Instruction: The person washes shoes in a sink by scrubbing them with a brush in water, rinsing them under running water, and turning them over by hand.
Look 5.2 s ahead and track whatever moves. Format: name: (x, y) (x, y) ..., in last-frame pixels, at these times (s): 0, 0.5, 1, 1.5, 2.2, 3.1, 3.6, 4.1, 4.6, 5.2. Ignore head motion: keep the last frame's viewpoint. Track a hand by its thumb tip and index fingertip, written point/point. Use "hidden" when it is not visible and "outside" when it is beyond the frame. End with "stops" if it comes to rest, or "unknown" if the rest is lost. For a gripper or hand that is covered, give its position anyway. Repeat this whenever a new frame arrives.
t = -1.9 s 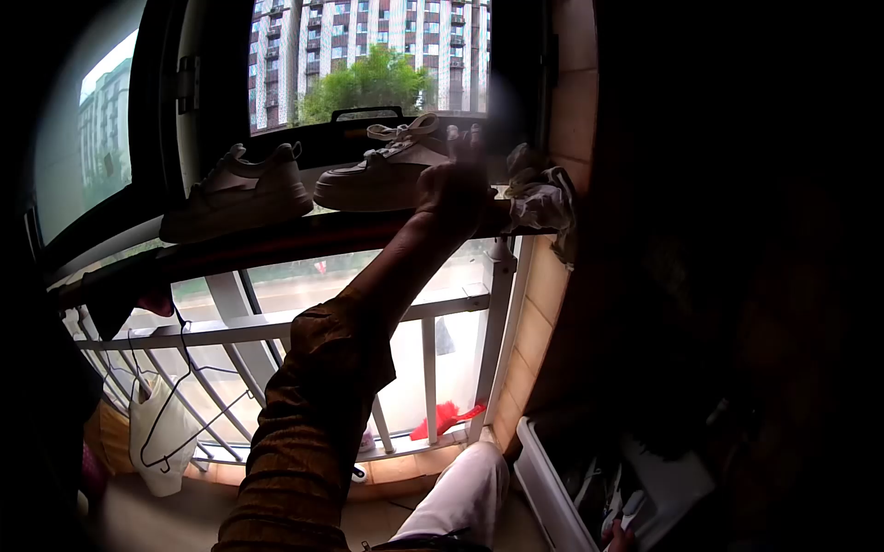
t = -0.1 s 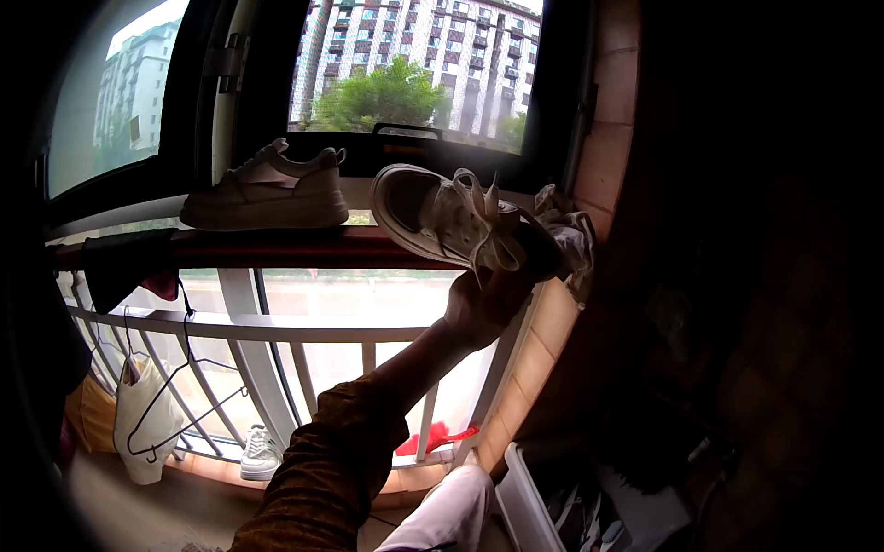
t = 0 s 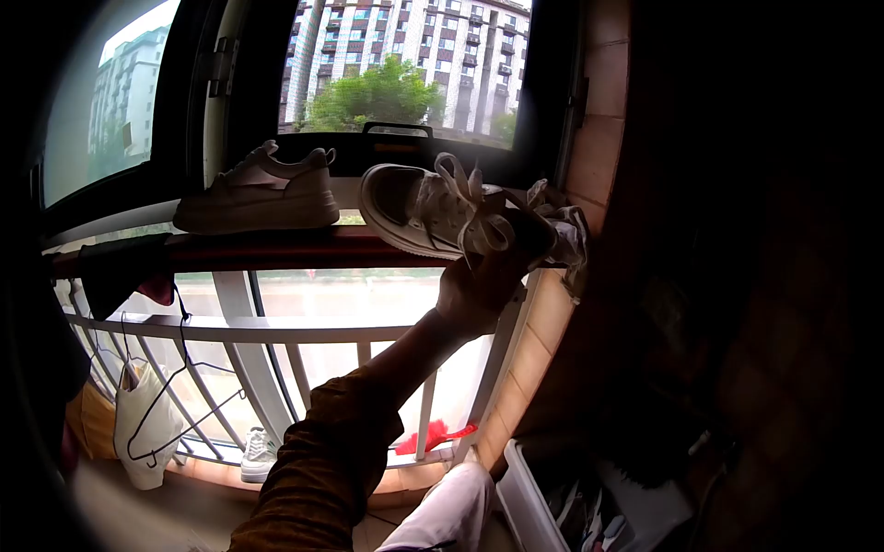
beige lace-up sneaker: (449, 215) (423, 195) (444, 191) (444, 191) hidden hidden hidden hidden hidden hidden
orange and white shoe brush: (612, 531) (608, 536) (612, 535) (607, 539) (618, 533) (595, 521) (604, 539) (578, 509) (597, 518) (608, 513)
white sneaker with green stripes: hidden hidden hidden (571, 506) (571, 506) (574, 501) (597, 515) (557, 528) (577, 516) (587, 514)
left hand: (518, 269)/(524, 248) (510, 199)/(520, 173) (472, 259)/(484, 237) (555, 424)/(569, 409) (563, 514)/(553, 512) (557, 508)/(563, 488) (586, 527)/(597, 516) (562, 529)/(567, 509) (581, 502)/(576, 499) (576, 529)/(585, 501)
right hand: (597, 547)/outside (598, 546)/outside (599, 546)/(592, 551) (599, 542)/(595, 542) (604, 538)/(610, 535) (582, 529)/(584, 536) (594, 543)/(596, 547) (570, 520)/(580, 516) (592, 514)/(579, 518) (596, 521)/(603, 518)

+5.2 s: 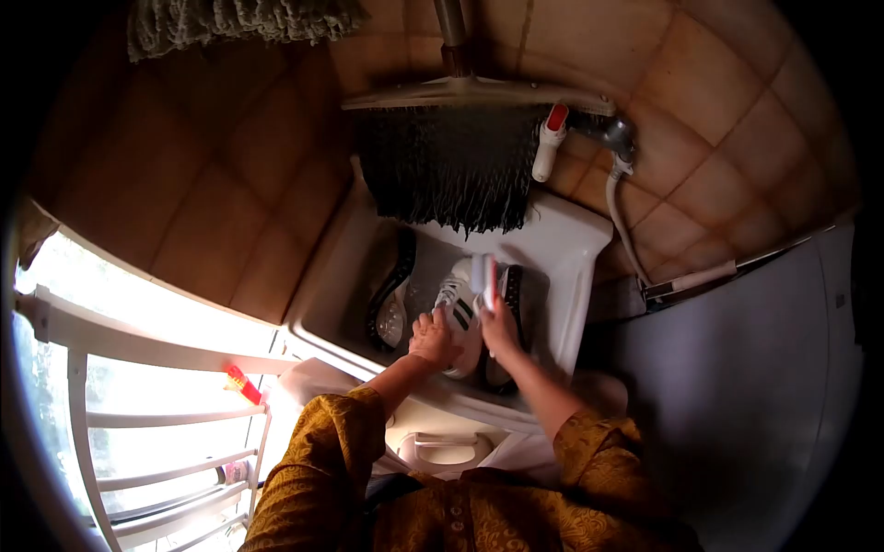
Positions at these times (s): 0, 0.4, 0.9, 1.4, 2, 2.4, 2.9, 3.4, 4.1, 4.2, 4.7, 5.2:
orange and white shoe brush: (488, 287) (456, 297) (484, 298) (467, 292) (493, 295) (463, 271) (486, 313) (475, 298) (480, 322) (483, 318) (468, 302) (470, 312)
white sneaker with green stripes: (460, 315) (466, 295) (448, 308) (443, 313) (454, 330) (455, 324) (450, 311) (438, 302) (444, 303) (444, 304) (433, 301) (434, 313)
left hand: (463, 346)/(441, 301) (454, 337)/(439, 314) (441, 317)/(431, 320) (435, 305)/(426, 312) (458, 342)/(441, 310) (441, 324)/(434, 316) (449, 355)/(446, 344) (427, 315)/(436, 320) (418, 303)/(413, 294) (416, 296)/(414, 285) (446, 315)/(446, 291) (434, 301)/(440, 290)
right hand: (480, 310)/(487, 294) (451, 317)/(465, 304) (471, 305)/(471, 302) (453, 320)/(469, 287) (482, 301)/(485, 296) (469, 277)/(465, 259) (488, 329)/(500, 310) (457, 326)/(485, 298) (462, 321)/(467, 318) (468, 320)/(476, 314) (458, 326)/(472, 303) (464, 324)/(476, 306)

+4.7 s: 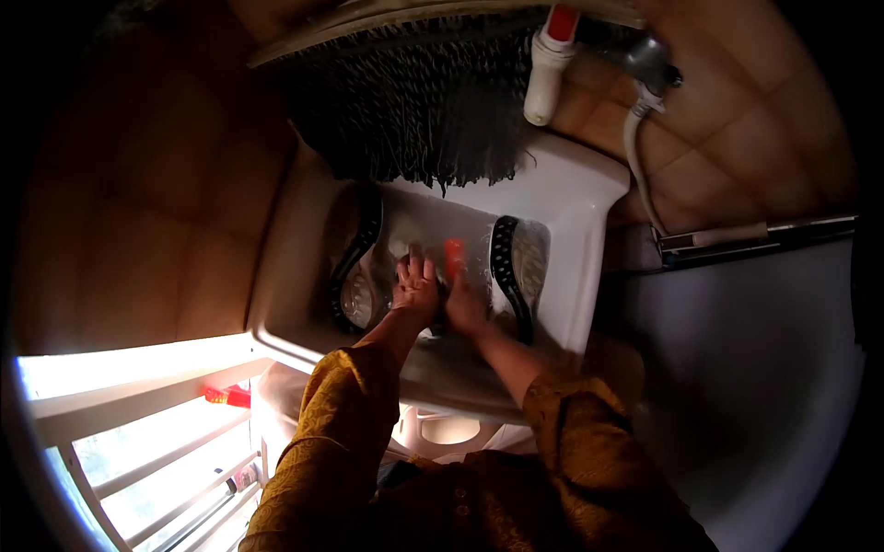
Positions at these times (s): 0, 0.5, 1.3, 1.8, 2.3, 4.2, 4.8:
orange and white shoe brush: (456, 265) (458, 280) (445, 326) (459, 300) (476, 303) hidden (459, 272)
white sneaker with green stripes: (414, 269) (416, 285) (412, 284) (425, 266) (437, 277) (427, 265) (422, 266)
left hand: (431, 285)/(427, 257) (414, 272)/(420, 257) (436, 296)/(436, 284) (388, 263)/(382, 251) (417, 259)/(436, 266) (411, 263)/(399, 259) (397, 257)/(405, 262)
right hand: (447, 294)/(461, 265) (452, 297)/(465, 272) (446, 337)/(443, 314) (451, 311)/(450, 300) (473, 288)/(472, 298) (455, 281)/(456, 280) (461, 280)/(463, 264)

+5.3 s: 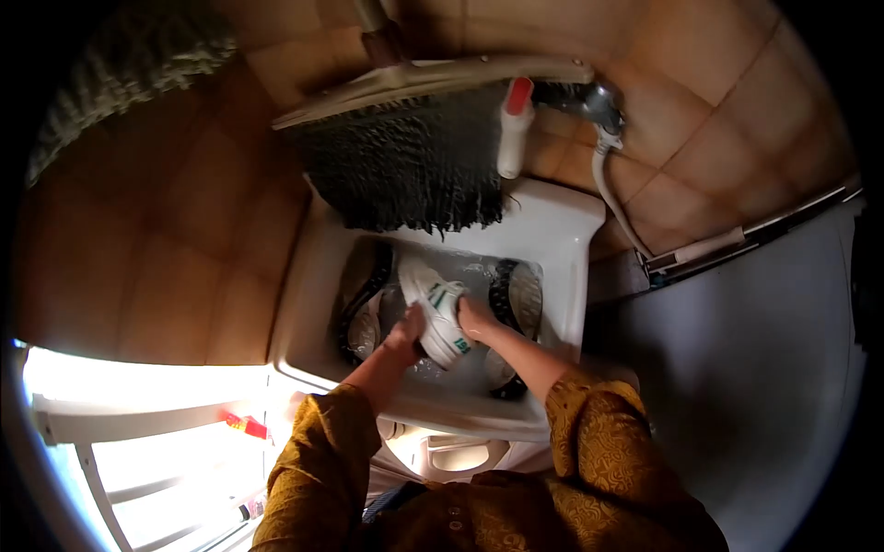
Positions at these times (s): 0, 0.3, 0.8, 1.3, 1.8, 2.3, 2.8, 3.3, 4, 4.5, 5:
orange and white shoe brush: (459, 316) (458, 321) hidden hidden hidden hidden (465, 328) (450, 326) (455, 340) (460, 328) (433, 300)
white sneaker with green stripes: (435, 310) (425, 308) (425, 310) (424, 306) (436, 305) (434, 304) (428, 302) (414, 296) (415, 308) (420, 308) (413, 326)
left hand: (412, 304)/(430, 312) (400, 302)/(411, 303) (404, 300)/(415, 304) (400, 293)/(421, 302) (412, 299)/(420, 314) (406, 291)/(424, 303) (415, 300)/(395, 292) (416, 313)/(405, 308) (409, 303)/(414, 295) (424, 322)/(389, 288) (400, 308)/(420, 309)
right hand: (457, 309)/(459, 306) (462, 326)/(453, 317) (455, 320)/(457, 316) (435, 302)/(435, 300) (453, 309)/(452, 298) (452, 308)/(452, 297) (478, 336)/(464, 326) (451, 332)/(449, 322) (467, 348)/(454, 338) (485, 375)/(484, 341) (450, 334)/(448, 305)

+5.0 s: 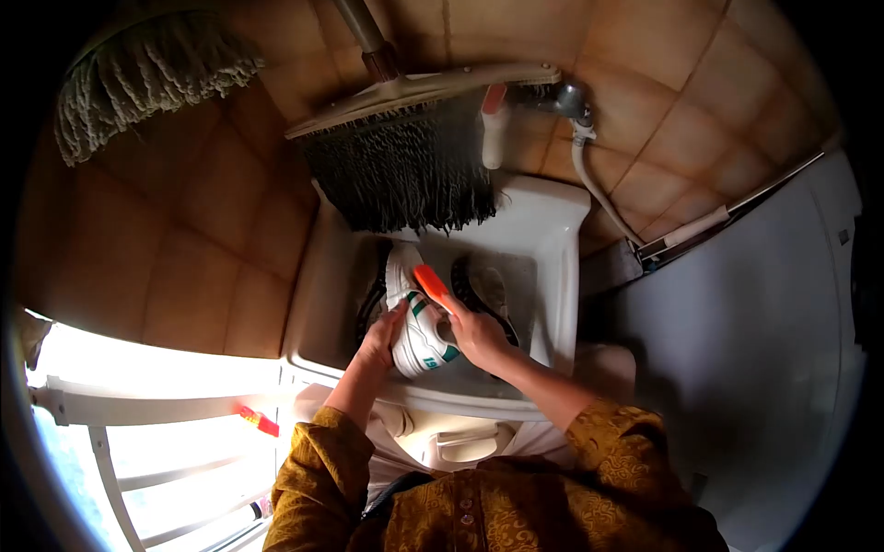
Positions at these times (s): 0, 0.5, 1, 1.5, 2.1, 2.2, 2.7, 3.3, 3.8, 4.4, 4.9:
orange and white shoe brush: (435, 290) (452, 292) (476, 276) (434, 294) (458, 253) (453, 263) (467, 309) (458, 317) (493, 359) stops
white sneaker with green stripes: (417, 315) (428, 312) (429, 295) (432, 317) (428, 304) (422, 299) (436, 307) (429, 304) (425, 300) (431, 323) (425, 314)
left hand: (405, 299)/(423, 300) (422, 306)/(412, 298) (434, 318)/(405, 287) (423, 303)/(443, 305) (411, 294)/(436, 286) (411, 291)/(432, 281) (417, 294)/(421, 301) (422, 295)/(424, 303) (437, 340)/(382, 299) (443, 362)/(380, 319) (430, 359)/(368, 318)
right hand: (452, 321)/(449, 294) (474, 321)/(468, 297) (491, 292)/(490, 270) (455, 328)/(447, 302) (469, 286)/(474, 262) (461, 285)/(464, 267) (470, 319)/(475, 310) (463, 323)/(457, 313) (510, 382)/(508, 351) (506, 386)/(512, 351) (503, 388)/(516, 351)

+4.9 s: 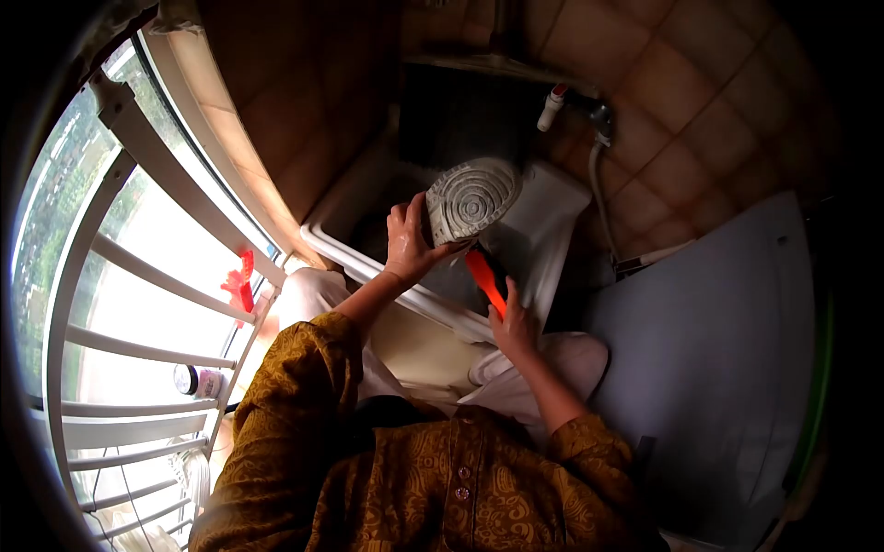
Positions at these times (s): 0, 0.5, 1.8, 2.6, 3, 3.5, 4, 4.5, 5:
orange and white shoe brush: (488, 282) (491, 272) (539, 165) (572, 55) (548, 70) stops
white sneaker with green stripes: (466, 206) (460, 201) (442, 240) (472, 211) (498, 188) (502, 177) (502, 178) (502, 192) hidden
left hand: (452, 246)/(422, 193) (449, 241)/(419, 192) (420, 223)/(454, 229) (450, 193)/(489, 199) (475, 179)/(510, 183) (479, 175)/(515, 173) (479, 176)/(516, 175) (479, 192)/(518, 190) unknown
right hand: (491, 308)/(512, 277) (499, 299)/(507, 287) (528, 198)/(530, 196) (556, 80)/(571, 79) (558, 93)/(569, 84) (571, 95)/(577, 87) stops

